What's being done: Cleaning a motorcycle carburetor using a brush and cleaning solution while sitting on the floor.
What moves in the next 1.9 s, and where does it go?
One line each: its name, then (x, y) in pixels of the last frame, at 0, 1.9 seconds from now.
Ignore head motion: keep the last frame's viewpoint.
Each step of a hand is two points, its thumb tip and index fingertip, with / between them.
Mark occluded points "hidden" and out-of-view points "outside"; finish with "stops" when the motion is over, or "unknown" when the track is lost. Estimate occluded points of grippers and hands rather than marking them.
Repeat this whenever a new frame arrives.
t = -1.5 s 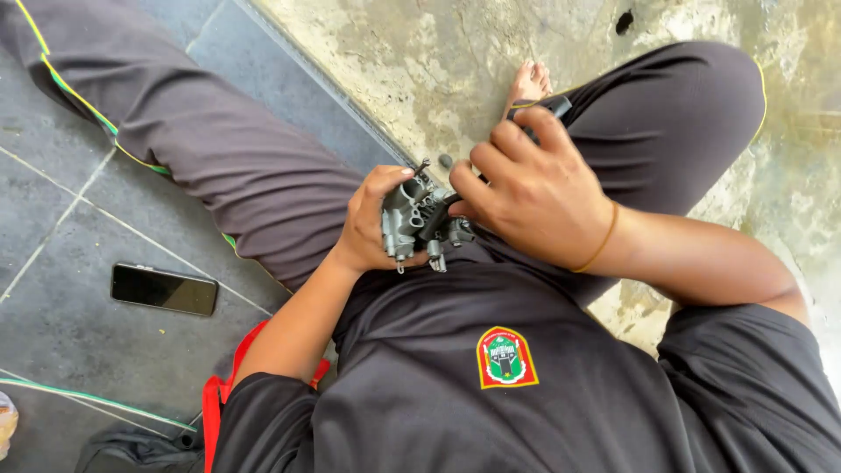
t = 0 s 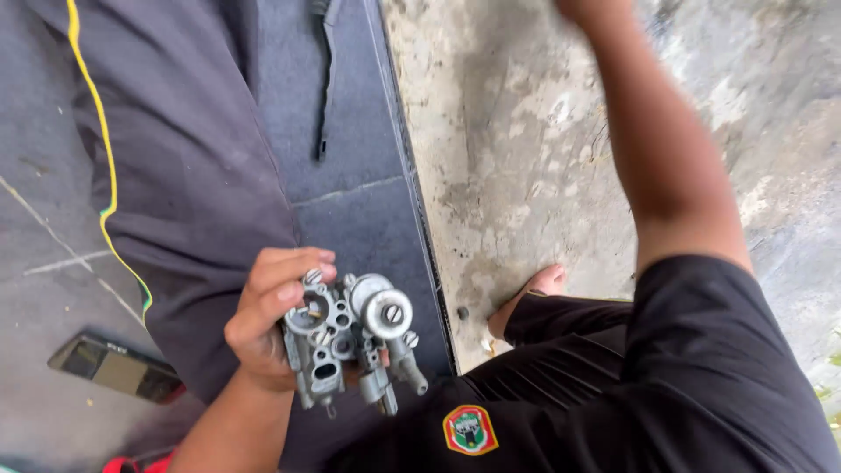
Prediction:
grey metal carburetor: (350, 339) outside
left hand: (375, 353)/(295, 280) outside/(253, 448)

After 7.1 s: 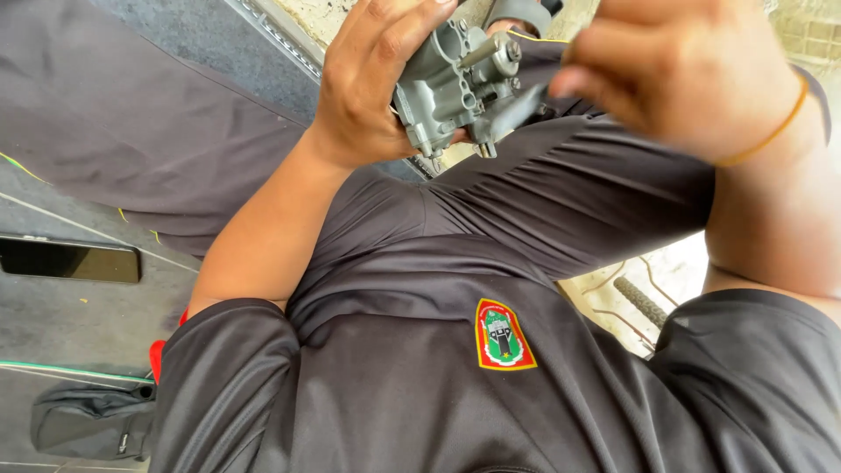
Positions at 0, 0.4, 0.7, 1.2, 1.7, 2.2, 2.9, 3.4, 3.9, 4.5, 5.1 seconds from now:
grey metal carburetor: (453, 87) (443, 63) (446, 63) (460, 59) (459, 73) (527, 75) (404, 63) (413, 72) (408, 76) (411, 69) (409, 62)
dark grey cleaning brush: (532, 102) (580, 92) (629, 81) (591, 48) (640, 106) (586, 239) (519, 104) (536, 84) (547, 68) (554, 65) (550, 54)
left hand: (482, 123)/(446, 4) (470, 104)/outside (476, 111)/outside (464, 89)/(397, 4) (477, 131)/outside (437, 121)/outside (368, 77)/(434, 0) (384, 82)/(447, 17) (374, 76)/(447, 24) (360, 60)/(442, 11) (356, 50)/(438, 3)
right hand: (569, 52)/(608, 61) outside (555, 66)/(566, 74) (530, 61)/(534, 79) (525, 114)/(522, 69) (551, 187)/(553, 150) (528, 112)/(526, 82) (556, 92)/(562, 58) (565, 70)/(570, 41) (574, 64)/(578, 30) (567, 33)/(577, 25)

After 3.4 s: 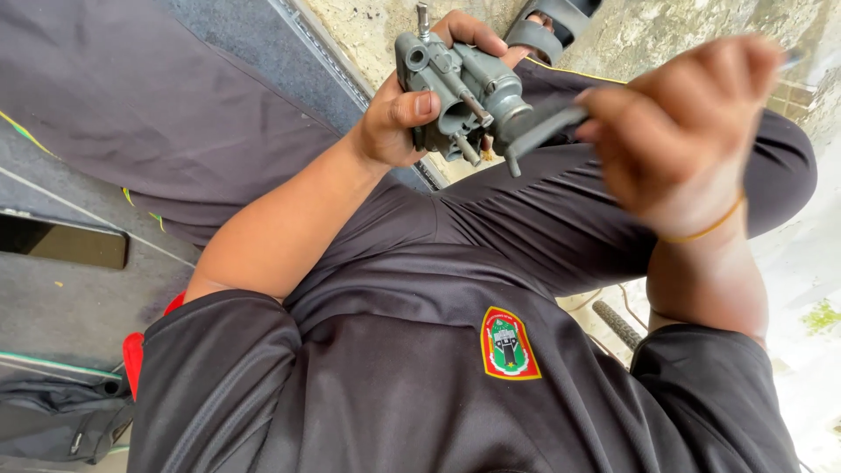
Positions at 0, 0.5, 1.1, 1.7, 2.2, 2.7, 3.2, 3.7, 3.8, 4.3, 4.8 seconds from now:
grey metal carburetor: (460, 95) (455, 98) (458, 92) (455, 85) (451, 85) (454, 82) (454, 88) (454, 91) (453, 92) (451, 99) (474, 136)
dark grey cleaning brush: (568, 118) (580, 105) (587, 103) (581, 92) (555, 114) (533, 135) (563, 107) (559, 113) (555, 120) (568, 100) (569, 125)
left hand: (435, 102)/(495, 49) (428, 96)/(494, 55) (416, 79)/(491, 43) (412, 69)/(485, 35) (413, 70)/(482, 37) (415, 66)/(486, 35) (412, 68)/(486, 39) (407, 68)/(488, 42) (407, 69)/(492, 42) (402, 79)/(494, 56) (448, 156)/(519, 103)
right hand: (588, 128)/(591, 97) (599, 110)/(602, 83) (609, 106)/(611, 75) (601, 76)/(607, 69) (563, 121)/(573, 90) (541, 144)/(551, 111) (578, 107)/(581, 81) (576, 109)/(577, 87) (573, 120)/(576, 90) (593, 90)/(589, 78) (590, 122)/(589, 103)

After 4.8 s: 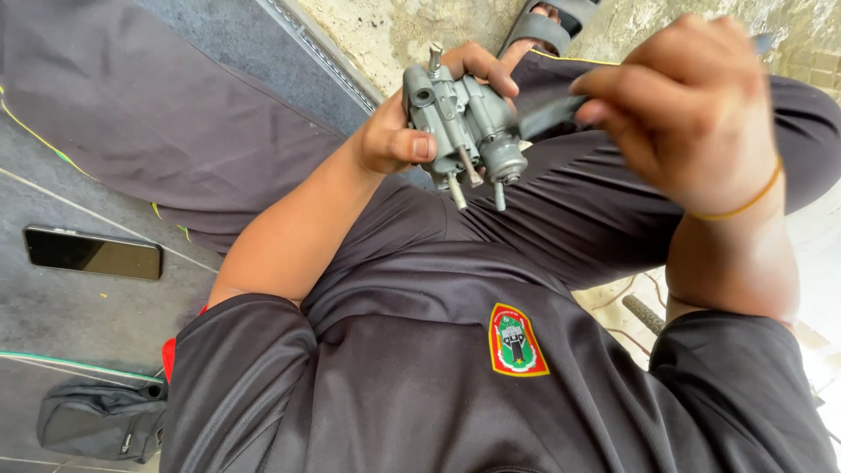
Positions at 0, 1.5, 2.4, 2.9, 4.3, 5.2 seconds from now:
grey metal carburetor: (463, 129) (497, 183) (487, 223) (515, 205) (501, 164) (508, 183)
dark grey cleaning brush: (562, 112) (549, 109) (550, 157) (540, 71) (507, 132) (507, 103)
left hand: (436, 150)/(507, 93) (500, 193)/(524, 155) (464, 194)/(549, 229) (485, 139)/(574, 184) (502, 170)/(519, 45) (496, 171)/(549, 153)
right hand: (582, 107)/(583, 88) (562, 118)/(562, 125) (518, 138)/(534, 154) (503, 98)/(475, 109) (526, 130)/(515, 104) (518, 108)/(528, 91)

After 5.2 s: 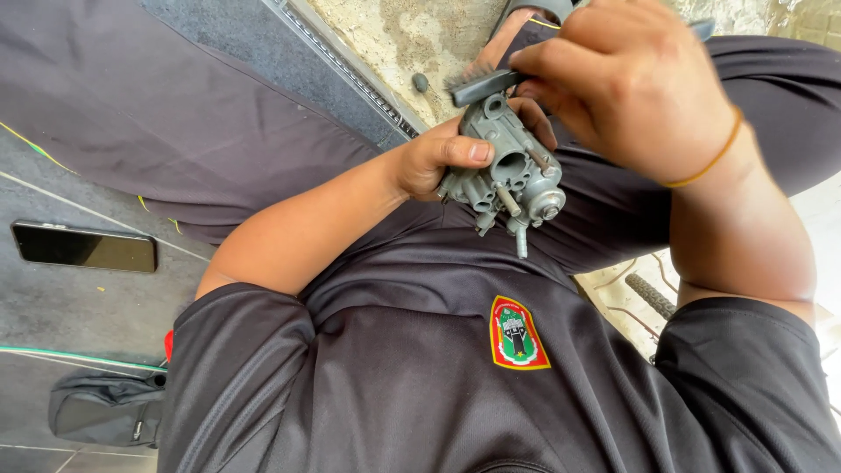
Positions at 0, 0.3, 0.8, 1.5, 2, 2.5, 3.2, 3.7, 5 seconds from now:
grey metal carburetor: (503, 168) (501, 164) (492, 125) (489, 109) (446, 76) (436, 79) (452, 102) (455, 104) (439, 100)
dark grey cleaning brush: (502, 81) (515, 82) (581, 18) (520, 29) (610, 26) (506, 148) (542, 112) (539, 129) (534, 105)
left hand: (490, 157)/(547, 135) (485, 149)/(546, 136) (484, 130)/(527, 83) (499, 126)/(516, 51) (374, 36)/(489, 20) (359, 36)/(490, 34) (409, 68)/(508, 54) (398, 33)/(501, 49) (393, 42)/(483, 66)
right hand: (514, 88)/(525, 68) (545, 79)/(540, 68) (562, 130)/(582, 16) (516, 106)/(517, 1) (628, 49)/(604, 10) (528, 127)/(510, 116) (557, 95)/(547, 84) (541, 127)/(530, 103) (553, 104)/(545, 82)

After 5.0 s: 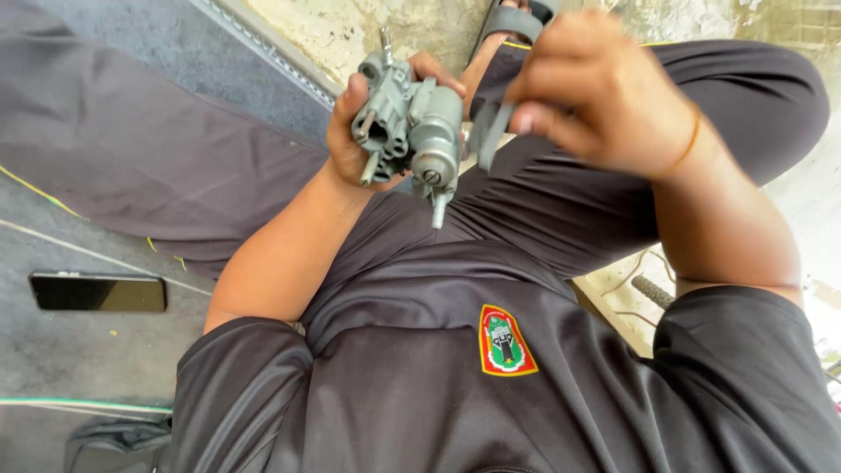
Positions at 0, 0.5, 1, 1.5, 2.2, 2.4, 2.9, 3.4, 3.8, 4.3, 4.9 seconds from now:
grey metal carburetor: (410, 129) (407, 132) (399, 132) (399, 135) (394, 127) (403, 116) (397, 28) (382, 35) (390, 66) (400, 67) (404, 85)
dark grey cleaning brush: (499, 125) (490, 119) (467, 135) (450, 136) (459, 124) (461, 159) (560, 45) (455, 42) (499, 100) (483, 102) (502, 57)
left hand: (362, 82)/(447, 95) (359, 93)/(448, 95) (363, 85)/(427, 94) (365, 91)/(419, 94) (349, 79)/(411, 81) (352, 66)/(412, 47) outside outside (325, 2)/(416, 2) (341, 4)/(438, 15) (343, 8)/(426, 23)
right hand: (514, 123)/(508, 103) (502, 116)/(507, 100) (476, 142)/(487, 128) (466, 146)/(484, 132) (472, 137)/(481, 121) (493, 164)/(503, 154) (608, 62)/(627, 60) (489, 57)/outside (536, 112)/(531, 67) (511, 116)/(529, 95) (534, 63)/(543, 51)

